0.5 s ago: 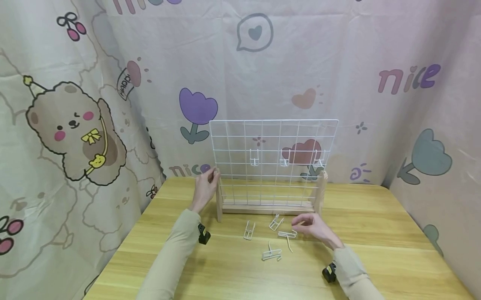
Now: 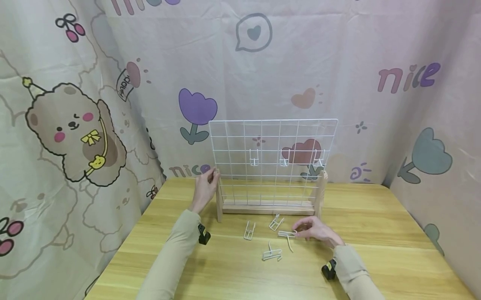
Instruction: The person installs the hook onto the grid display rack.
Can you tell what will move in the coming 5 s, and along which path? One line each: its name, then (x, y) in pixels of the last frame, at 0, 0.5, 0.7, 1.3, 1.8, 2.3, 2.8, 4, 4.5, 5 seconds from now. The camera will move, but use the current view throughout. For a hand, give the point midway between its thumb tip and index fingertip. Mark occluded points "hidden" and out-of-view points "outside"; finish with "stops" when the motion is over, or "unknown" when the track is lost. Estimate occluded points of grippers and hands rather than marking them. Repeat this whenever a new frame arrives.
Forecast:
white wire hook: (286, 235) (287, 235) (287, 235) (286, 236) (287, 235) (288, 232) (290, 225) (294, 233) stops

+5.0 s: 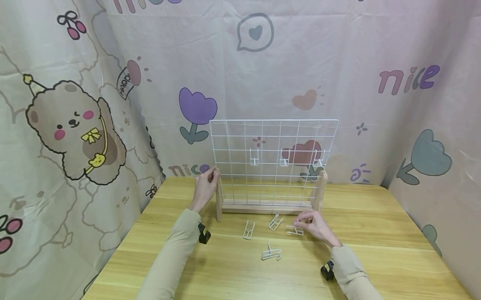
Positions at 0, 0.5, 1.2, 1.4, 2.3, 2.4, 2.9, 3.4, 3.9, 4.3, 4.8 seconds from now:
white wire hook: (295, 230) (295, 230) (296, 231) (296, 232) (294, 226) (294, 224) (279, 211) (262, 195) (241, 175) (227, 162) (224, 156)
right hand: (291, 227) (292, 231) (294, 236) (295, 237) (293, 233) (292, 231) (278, 218) (257, 202) (235, 182) (221, 167) (217, 161)

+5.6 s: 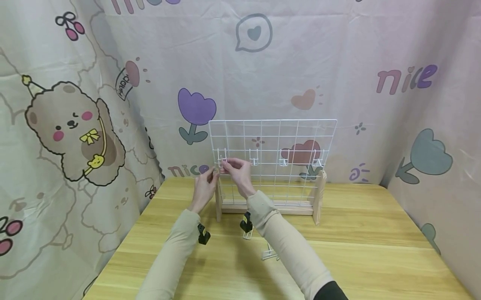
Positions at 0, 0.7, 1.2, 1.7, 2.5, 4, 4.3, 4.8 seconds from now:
white wire hook: (268, 254) (268, 254) (268, 254) (268, 254) (270, 252) (278, 247) (278, 242) (283, 243)
right hand: (217, 162) (220, 166) (227, 185) (266, 226) (272, 257) (274, 245) (277, 241) (281, 243)

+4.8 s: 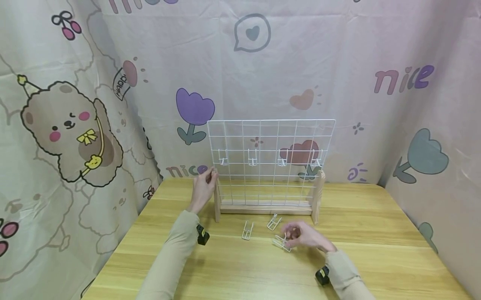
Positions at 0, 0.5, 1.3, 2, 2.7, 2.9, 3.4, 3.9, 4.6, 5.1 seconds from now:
white wire hook: (282, 243) (282, 243) (282, 243) (282, 244) (285, 243) (287, 241) (285, 228) (287, 217) (296, 201) (298, 194)
right hand: (280, 243) (281, 246) (282, 247) (283, 248) (284, 248) (285, 246) (285, 235) (286, 221) (293, 206) (295, 198)

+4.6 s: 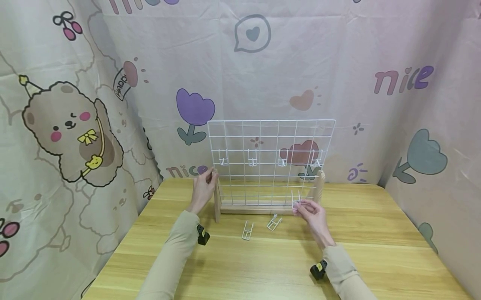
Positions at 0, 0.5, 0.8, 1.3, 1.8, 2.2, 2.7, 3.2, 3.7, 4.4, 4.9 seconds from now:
white wire hook: (296, 201) (298, 194) stops
right hand: (293, 206) (295, 199) (294, 196) (294, 195) (295, 196) (295, 199) (293, 201) (292, 208) (274, 218) (270, 227) (275, 227)

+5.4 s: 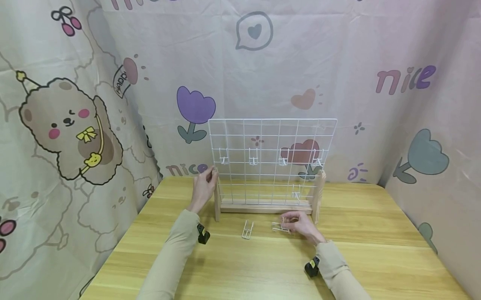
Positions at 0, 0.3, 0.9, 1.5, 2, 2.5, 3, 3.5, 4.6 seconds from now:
white wire hook: (280, 227) (280, 227) (281, 226) (280, 226) (280, 224) (276, 212) (270, 197) (269, 190) (268, 193)
right hand: (277, 225) (279, 229) (279, 231) (279, 233) (280, 230) (273, 218) (267, 204) (264, 195) (263, 198)

